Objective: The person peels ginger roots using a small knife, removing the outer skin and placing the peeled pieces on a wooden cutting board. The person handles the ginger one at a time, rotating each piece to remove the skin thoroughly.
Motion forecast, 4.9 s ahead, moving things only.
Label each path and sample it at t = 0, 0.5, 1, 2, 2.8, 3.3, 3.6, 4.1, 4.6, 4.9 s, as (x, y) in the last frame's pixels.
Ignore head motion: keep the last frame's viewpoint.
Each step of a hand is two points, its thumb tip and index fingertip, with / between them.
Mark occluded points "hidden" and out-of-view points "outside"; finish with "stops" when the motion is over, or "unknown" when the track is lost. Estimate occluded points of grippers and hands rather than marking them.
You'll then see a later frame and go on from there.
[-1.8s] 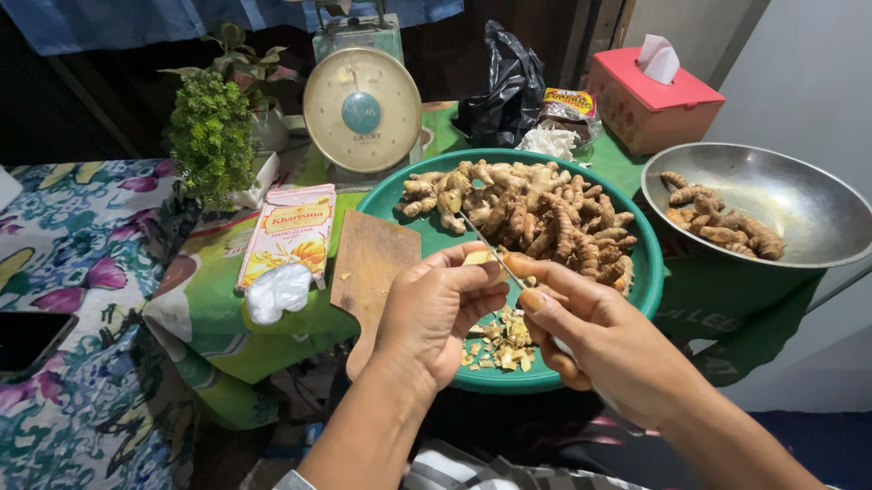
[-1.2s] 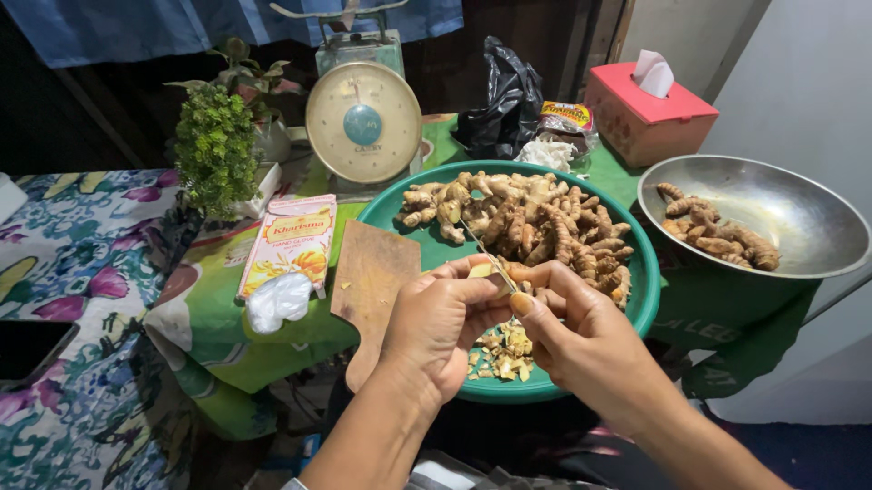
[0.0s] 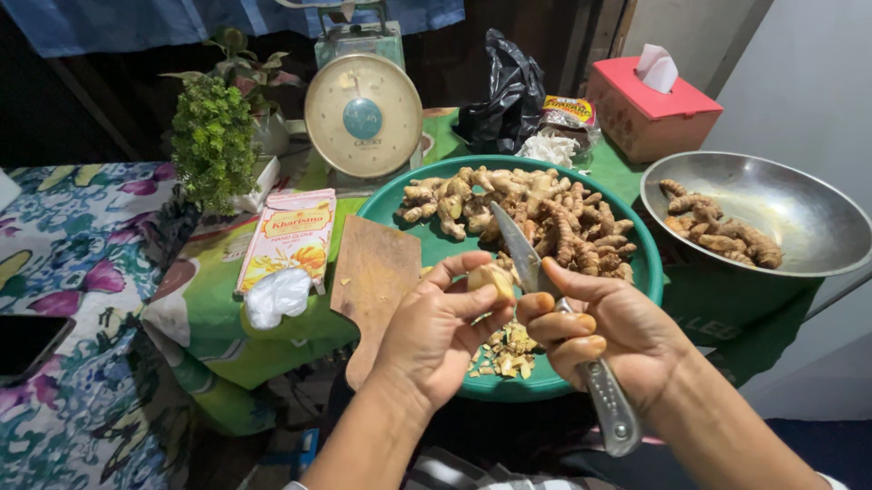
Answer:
small steel knife: (559, 316) (522, 290) (519, 292) (521, 289) (522, 286) (517, 285) (537, 308) (523, 294) (521, 295) (539, 308)
small chunky ginger piece: (490, 282) (484, 267) (484, 271) (488, 270) (495, 274) (502, 290) (511, 304) (492, 274) (491, 287) (502, 296)
left hand: (486, 286)/(482, 259) (477, 263)/(474, 253) (476, 261)/(469, 258) (481, 261)/(481, 255) (488, 270)/(494, 261) (492, 285)/(501, 274) (505, 293)/(510, 286) (495, 284)/(494, 276) (496, 302)/(501, 287) (508, 299)/(514, 290)
right hand: (553, 259)/(543, 298) (523, 303)/(503, 270) (521, 301)/(512, 300) (524, 296)/(505, 266) (532, 305)/(512, 264) (517, 296)/(506, 283) (535, 284)/(526, 297) (534, 312)/(510, 272) (523, 300)/(501, 280) (534, 286)/(523, 295)

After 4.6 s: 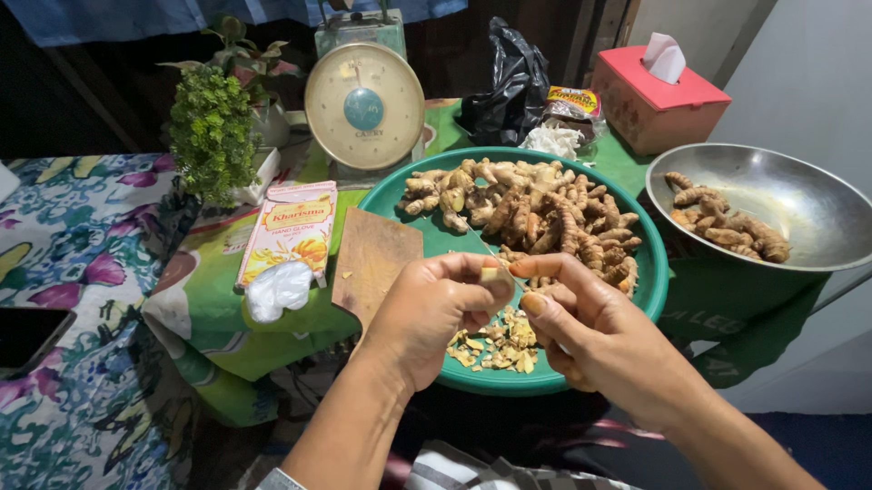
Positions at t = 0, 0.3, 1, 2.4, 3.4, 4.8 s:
small steel knife: (526, 289) (544, 302) (561, 322) (635, 309) (594, 318) (552, 314)
small chunky ginger piece: (495, 280) (506, 290) (417, 271) (416, 280) stops
small elongated ginger piece: hidden hidden hidden hidden (534, 299) (504, 272)
left hand: (500, 295)/(505, 280) (512, 292)/(519, 283) (426, 276)/(423, 261) (520, 338)/(536, 320) (519, 291)/(518, 281) (511, 284)/(516, 263)
right hand: (528, 294)/(505, 272) (540, 279)/(528, 288) (553, 275)/(534, 314) (622, 275)/(600, 277) (566, 308)/(559, 307) (547, 309)/(528, 259)

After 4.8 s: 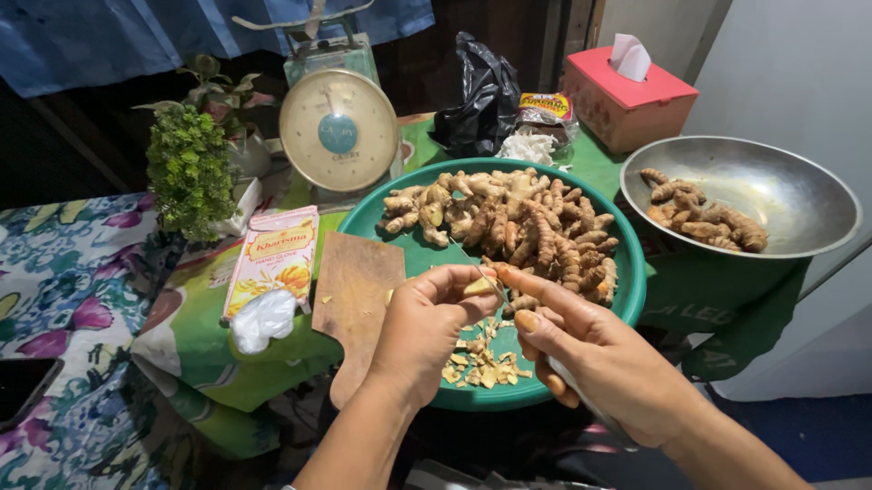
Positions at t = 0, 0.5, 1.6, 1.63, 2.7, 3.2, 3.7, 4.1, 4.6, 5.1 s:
small steel knife: (529, 327) (515, 316) (530, 312) (525, 307) (516, 312) (538, 333) (552, 320) (524, 307) (520, 312) (518, 301)
small elongated ginger piece: (481, 287) (478, 292) (484, 284) (484, 284) (497, 325) (496, 328) (488, 294) (480, 285) (477, 286) (489, 299)
left hand: (489, 299)/(493, 277) (472, 310)/(491, 284) (489, 288)/(494, 280) (488, 289)/(493, 281) (500, 312)/(501, 303) (488, 306)/(504, 305) (488, 291)/(492, 277) (486, 291)/(495, 272) (481, 296)/(494, 275) (502, 296)/(507, 286)
right hand: (522, 324)/(503, 274) (522, 324)/(496, 289) (536, 308)/(508, 282) (533, 311)/(506, 282) (516, 315)/(509, 312) (535, 305)/(523, 311) (544, 294)/(519, 283) (526, 304)/(500, 284) (526, 314)/(496, 284) (523, 310)/(504, 297)

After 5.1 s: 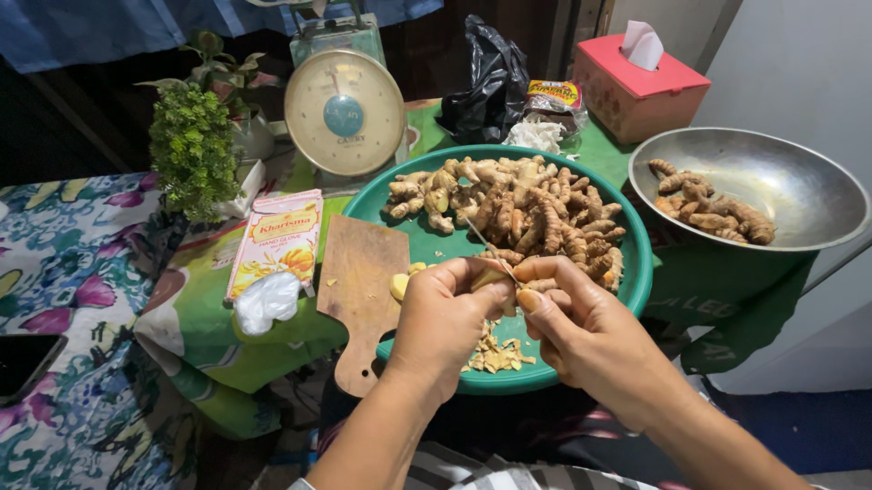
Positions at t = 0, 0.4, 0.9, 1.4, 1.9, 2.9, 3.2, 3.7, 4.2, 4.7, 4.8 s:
small steel knife: (523, 289) (533, 302) (551, 313) (524, 299) (519, 292) (532, 314) (538, 322) (557, 324) (537, 311) (522, 305) (518, 302)
small elongated ginger piece: (493, 286) (497, 294) (487, 272) (480, 269) (482, 271) (490, 290) (493, 294) (486, 267) (491, 274) (483, 274) (480, 276)
left hand: (506, 284)/(511, 273) (507, 288)/(515, 286) (490, 272)/(494, 259) (478, 284)/(485, 261) (489, 290)/(492, 267) (509, 293)/(499, 288) (516, 297)/(502, 296) (478, 263)/(484, 260) (484, 279)/(476, 264) stops
right hand: (528, 297)/(509, 284) (528, 291)/(516, 290) (546, 291)/(519, 270) (526, 300)/(499, 264) (517, 297)/(499, 276) (519, 286)/(513, 299) (524, 293)/(521, 301) (554, 273)/(528, 317) (528, 287)/(511, 269) (518, 301)/(501, 261) (512, 302)/(492, 259)

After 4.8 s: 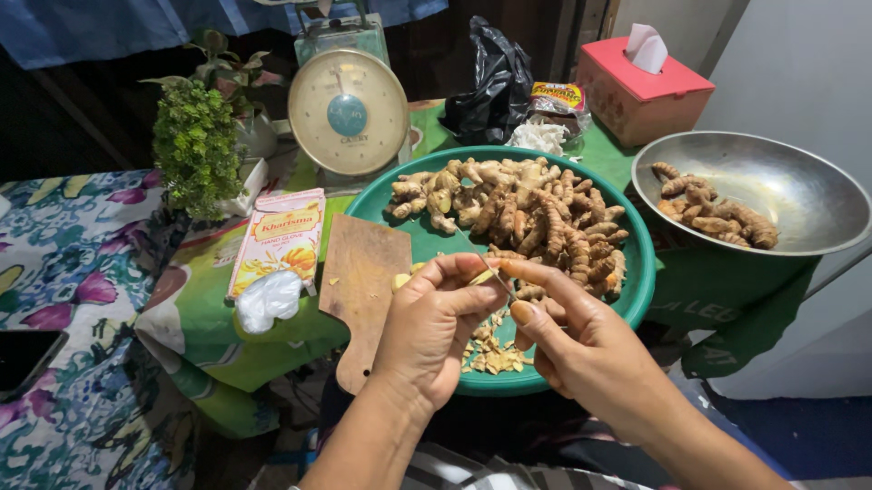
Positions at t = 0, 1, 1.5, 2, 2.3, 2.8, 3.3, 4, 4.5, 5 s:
small steel knife: (522, 304) (552, 331) (551, 331) (553, 329) (554, 329) (551, 329) (550, 328) (551, 327) (556, 324) (543, 313)
small elongated ginger piece: (484, 278) (491, 289) (500, 290) (504, 291) (506, 294) hidden hidden hidden (504, 285) (506, 278)
left hand: (488, 288)/(473, 264) (498, 299)/(487, 272) (497, 296)/(489, 288) (502, 296)/(492, 290) (505, 299)/(494, 295) (500, 293)/(494, 292) (500, 293)/(491, 291) (501, 292)/(493, 290) (508, 287)/(499, 288) (496, 270)/(485, 270)
right hand: (516, 304)/(496, 260) (546, 291)/(519, 299) (548, 292)/(517, 289) (545, 297)/(513, 278) (546, 292)/(513, 283) (543, 287)/(511, 293) (544, 286)/(513, 293) (547, 284)/(512, 292) (552, 278)/(522, 286) (531, 291)/(515, 254)

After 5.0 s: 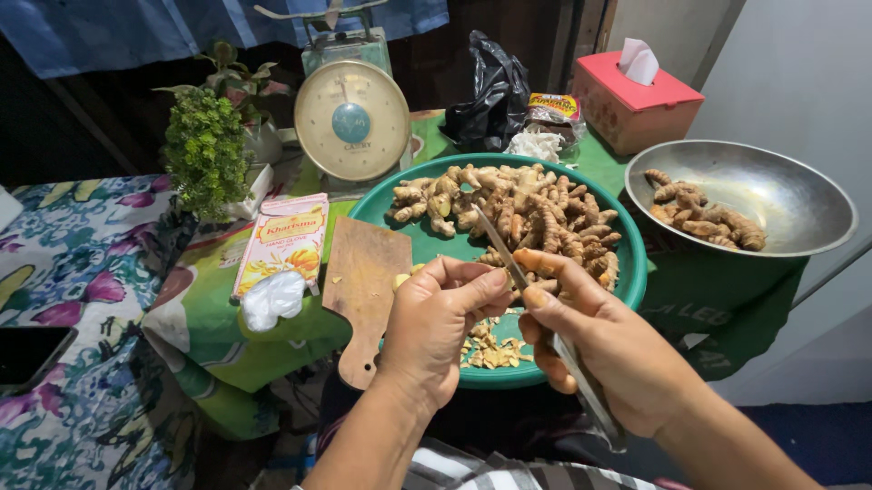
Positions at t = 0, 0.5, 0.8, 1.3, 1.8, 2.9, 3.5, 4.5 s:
small steel knife: (542, 316) (525, 302) (520, 292) (536, 308) (512, 296) (514, 307) (518, 302) (529, 319)
small elongated ginger piece: (505, 282) (497, 280) (492, 280) (484, 278) (480, 287) (480, 270) (491, 278) (464, 266)
left hand: (496, 273)/(485, 274) (496, 276)/(484, 276) (496, 273)/(482, 275) (477, 268)/(476, 269) (478, 272)/(463, 275) (469, 266)/(470, 255) (479, 281)/(482, 270) (475, 269)/(483, 249)
right hand: (531, 294)/(514, 259) (519, 296)/(504, 267) (519, 292)/(504, 275) (529, 288)/(505, 268) (506, 298)/(495, 276) (516, 323)/(497, 274) (511, 319)/(513, 285) (535, 310)/(502, 279)

